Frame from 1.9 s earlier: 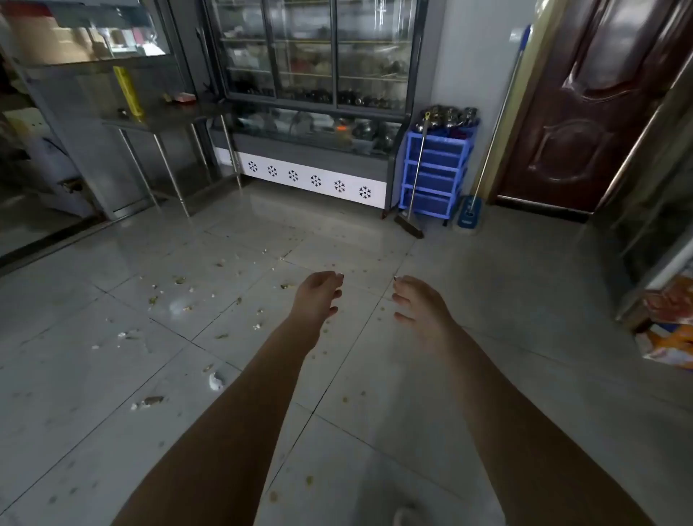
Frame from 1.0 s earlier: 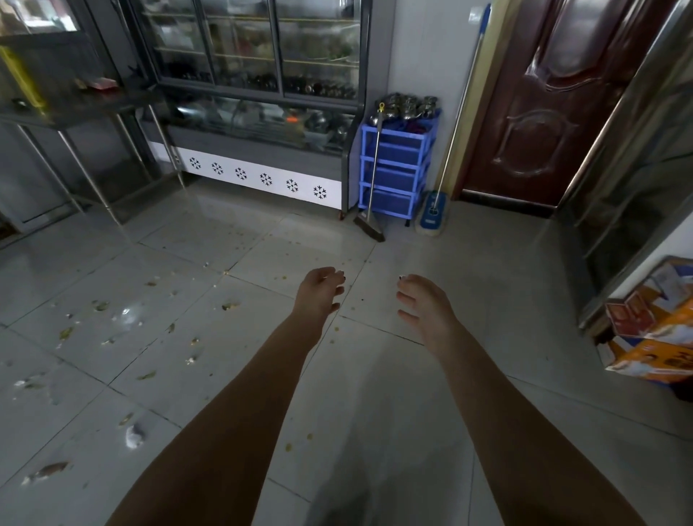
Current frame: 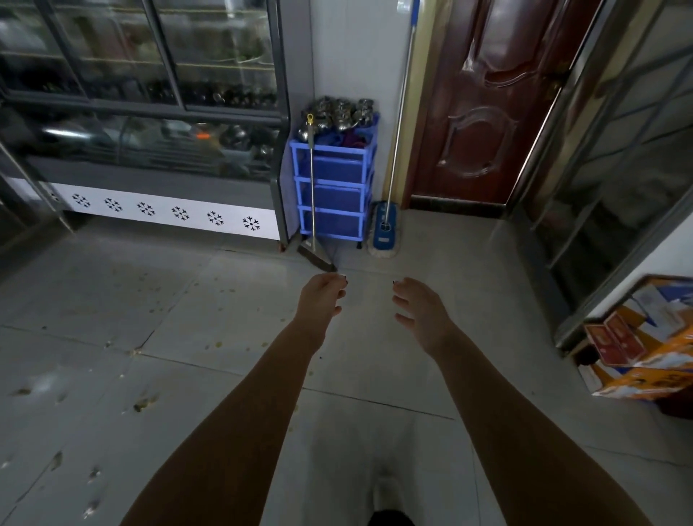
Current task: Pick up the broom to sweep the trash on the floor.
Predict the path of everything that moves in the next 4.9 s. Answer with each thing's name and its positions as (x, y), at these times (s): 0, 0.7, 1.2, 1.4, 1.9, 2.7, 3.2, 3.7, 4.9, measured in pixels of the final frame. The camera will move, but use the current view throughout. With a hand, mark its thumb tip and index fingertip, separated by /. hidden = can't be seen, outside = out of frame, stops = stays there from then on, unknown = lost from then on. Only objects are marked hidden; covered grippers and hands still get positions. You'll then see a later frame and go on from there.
broom with yellow-tipped metal handle: (313, 195) (313, 195) (313, 195) (313, 195) (313, 195) (313, 195) (311, 183) (313, 190) (296, 196)
left hand: (343, 278)/(343, 277) (378, 181)/(379, 183) (354, 134)/(356, 136) (349, 116)/(350, 113) (338, 95)/(338, 93) (318, 104)/(317, 103) (310, 124)/(311, 120) (311, 129)/(312, 128) (303, 135)/(309, 134)
right hand: (394, 287)/(399, 281) (413, 182)/(413, 184) (385, 134)/(386, 139) (376, 117)/(377, 123) (358, 96)/(355, 98) (329, 101)/(329, 103) (311, 112)/(307, 111) (311, 120)/(307, 118) (311, 114)/(307, 113)

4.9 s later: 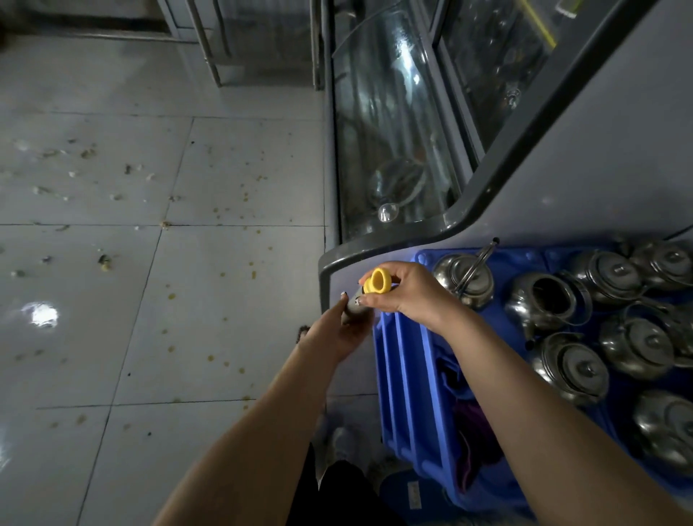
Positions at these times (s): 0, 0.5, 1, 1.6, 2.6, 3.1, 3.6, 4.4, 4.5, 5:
broom with yellow-tipped metal handle: (355, 306) (284, 319) (205, 328) (74, 444) outside outside outside outside outside outside
left hand: (351, 292)/(362, 304) (296, 321)/(308, 335) (209, 355)/(227, 355) outside outside outside outside outside outside outside
right hand: (357, 300)/(358, 287) (304, 363)/(314, 352) (199, 379)/(230, 382) outside outside outside outside outside outside outside

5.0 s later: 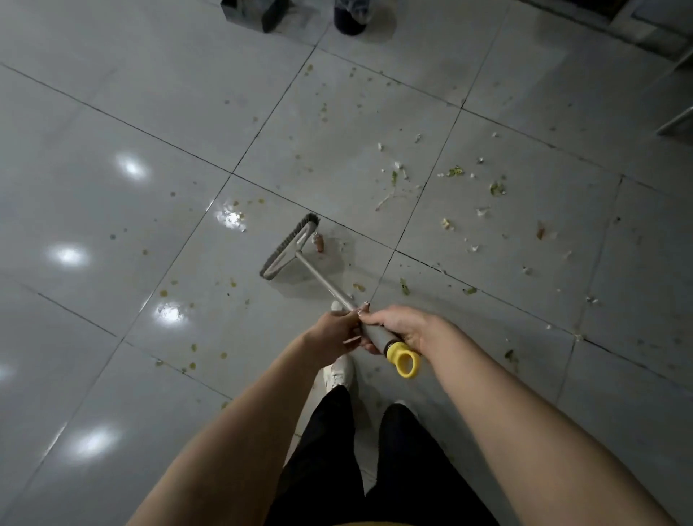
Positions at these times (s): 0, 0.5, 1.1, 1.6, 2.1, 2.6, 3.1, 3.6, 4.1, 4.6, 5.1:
broom with yellow-tipped metal handle: (337, 293) (337, 251) (363, 250) (424, 257) (397, 247) (465, 267) (454, 256) (483, 276) (501, 278) (421, 301) (531, 266)
food scraps and tissue bits: (433, 228) (433, 228) (433, 228) (467, 217) (469, 213) (482, 221) (501, 219) (502, 227) (511, 226) (482, 224) (547, 213)
left hand: (365, 308)/(368, 321) (365, 269)/(364, 276) (384, 258)/(387, 271) (453, 265)/(460, 273) (413, 255)/(415, 265) (493, 280)/(493, 291) (479, 264)/(476, 277) (505, 288)/(514, 299) (534, 287)/(542, 300) (452, 295)/(456, 305) (546, 260)/(563, 266)
right hand: (355, 318)/(360, 331) (359, 271)/(363, 283) (384, 267)/(390, 279) (452, 274)/(460, 289) (411, 259)/(417, 276) (497, 284)/(506, 303) (481, 270)/(491, 289) (511, 292)/(522, 310) (538, 295)/(555, 317) (457, 301)/(475, 317) (563, 264)/(580, 276)

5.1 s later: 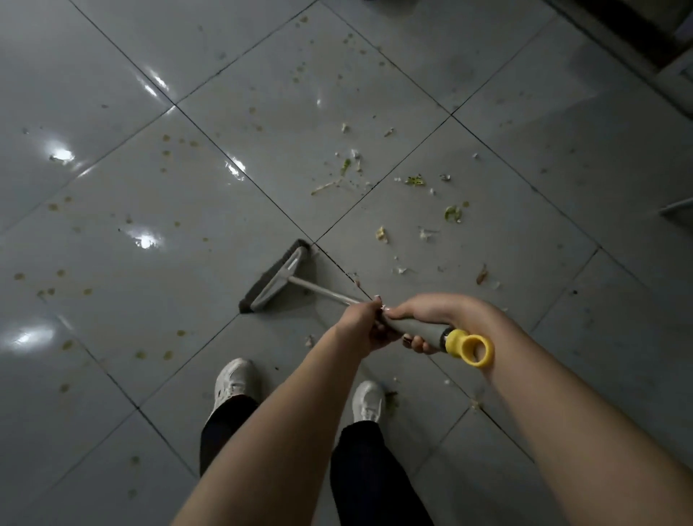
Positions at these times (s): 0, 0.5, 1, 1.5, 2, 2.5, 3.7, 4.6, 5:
broom with yellow-tipped metal handle: (346, 300) (337, 315) (358, 307) (469, 311) (436, 331) (481, 337) (488, 397) (484, 481) (510, 480)
food scraps and tissue bits: (390, 239) (381, 242) (387, 239) (442, 248) (438, 254) (437, 265) (450, 298) (472, 327) (465, 328)
left hand: (380, 300)/(386, 315) (377, 309)/(384, 329) (390, 308)/(396, 324) (491, 307)/(505, 327) (455, 330)/(464, 342) (515, 328)/(525, 351) (490, 368)/(508, 377) (476, 439)/(496, 450) (502, 439)/(525, 447)
right hand: (381, 312)/(392, 334) (383, 326)/(397, 356) (392, 320)/(407, 345) (519, 324)/(539, 350) (472, 341)/(489, 362) (537, 351)/(554, 385) (530, 386)/(561, 410) (527, 487)/(575, 508) (547, 477)/(590, 497)

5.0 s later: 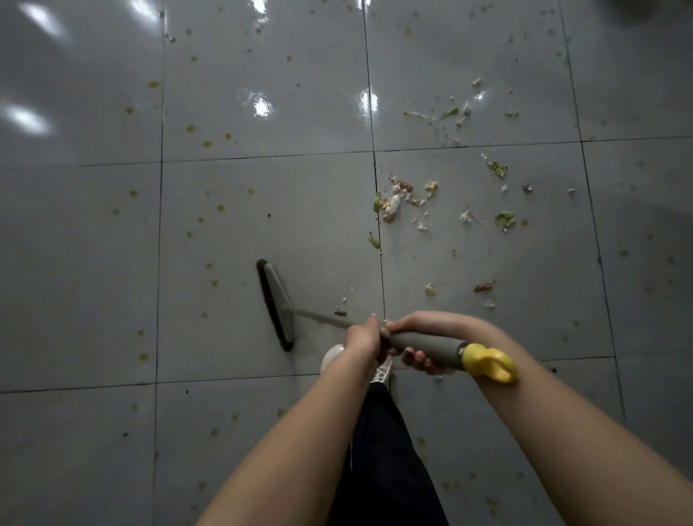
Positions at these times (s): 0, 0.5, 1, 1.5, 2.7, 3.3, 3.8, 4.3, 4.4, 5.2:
broom with yellow-tipped metal handle: (352, 326) (441, 275) (389, 311) (491, 292) (452, 263) (413, 358) (429, 294) (472, 247) (479, 274) (472, 251)
food scraps and tissue bits: (420, 204) (427, 206) (432, 210) (458, 216) (482, 153) (496, 218) (490, 201) (510, 165) (517, 168) (502, 182)
left hand: (375, 319)/(387, 333) (462, 271)/(470, 286) (405, 306)/(415, 323) (515, 294)/(522, 315) (476, 264)/(450, 273) (400, 347)/(396, 348) (412, 271)/(414, 273) (452, 237)/(452, 245) (466, 265)/(469, 270) (469, 252)/(457, 249)
right hand: (379, 332)/(396, 356) (469, 289)/(491, 318) (414, 320)/(430, 349) (522, 311)/(541, 347) (465, 250)/(432, 253) (409, 343)/(396, 340) (426, 292)/(418, 287) (462, 254)/(450, 247) (474, 279)/(460, 273) (466, 243)/(446, 243)

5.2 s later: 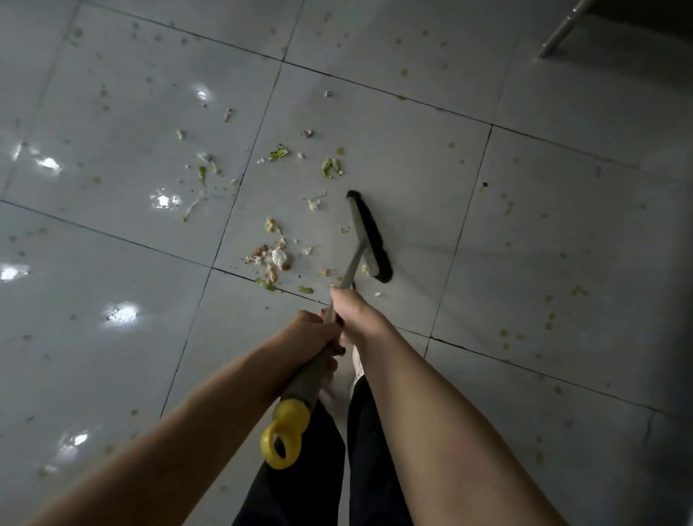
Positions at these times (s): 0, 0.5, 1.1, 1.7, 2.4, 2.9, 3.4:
broom with yellow-tipped metal handle: (340, 298) (296, 319) (241, 342) (198, 301) (307, 81) (300, 90) (265, 202)
food scraps and tissue bits: (281, 233) (211, 253) (201, 264) (139, 265) (202, 135) (219, 143) (206, 213)
left hand: (339, 332)/(333, 331) (294, 357)/(290, 345) (205, 378)/(212, 387) (174, 340)/(181, 346) (317, 77)/(319, 79) (307, 80)/(314, 80) (277, 198)/(282, 210)
right hand: (331, 287)/(324, 300) (300, 297)/(299, 311) (250, 324)/(246, 339) (216, 281)/(220, 291) (306, 90)/(313, 104) (296, 98)/(301, 110) (259, 204)/(268, 212)

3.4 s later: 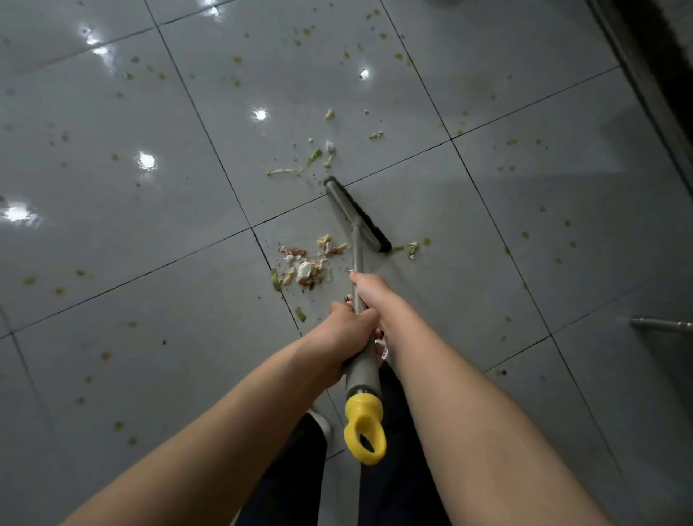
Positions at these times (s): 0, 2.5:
broom with yellow-tipped metal handle: (358, 287) (372, 386)
food scraps and tissue bits: (309, 255) (304, 329)
left hand: (376, 316)/(366, 315) (388, 437)/(377, 427)
right hand: (349, 273)/(349, 284) (360, 357)/(354, 365)

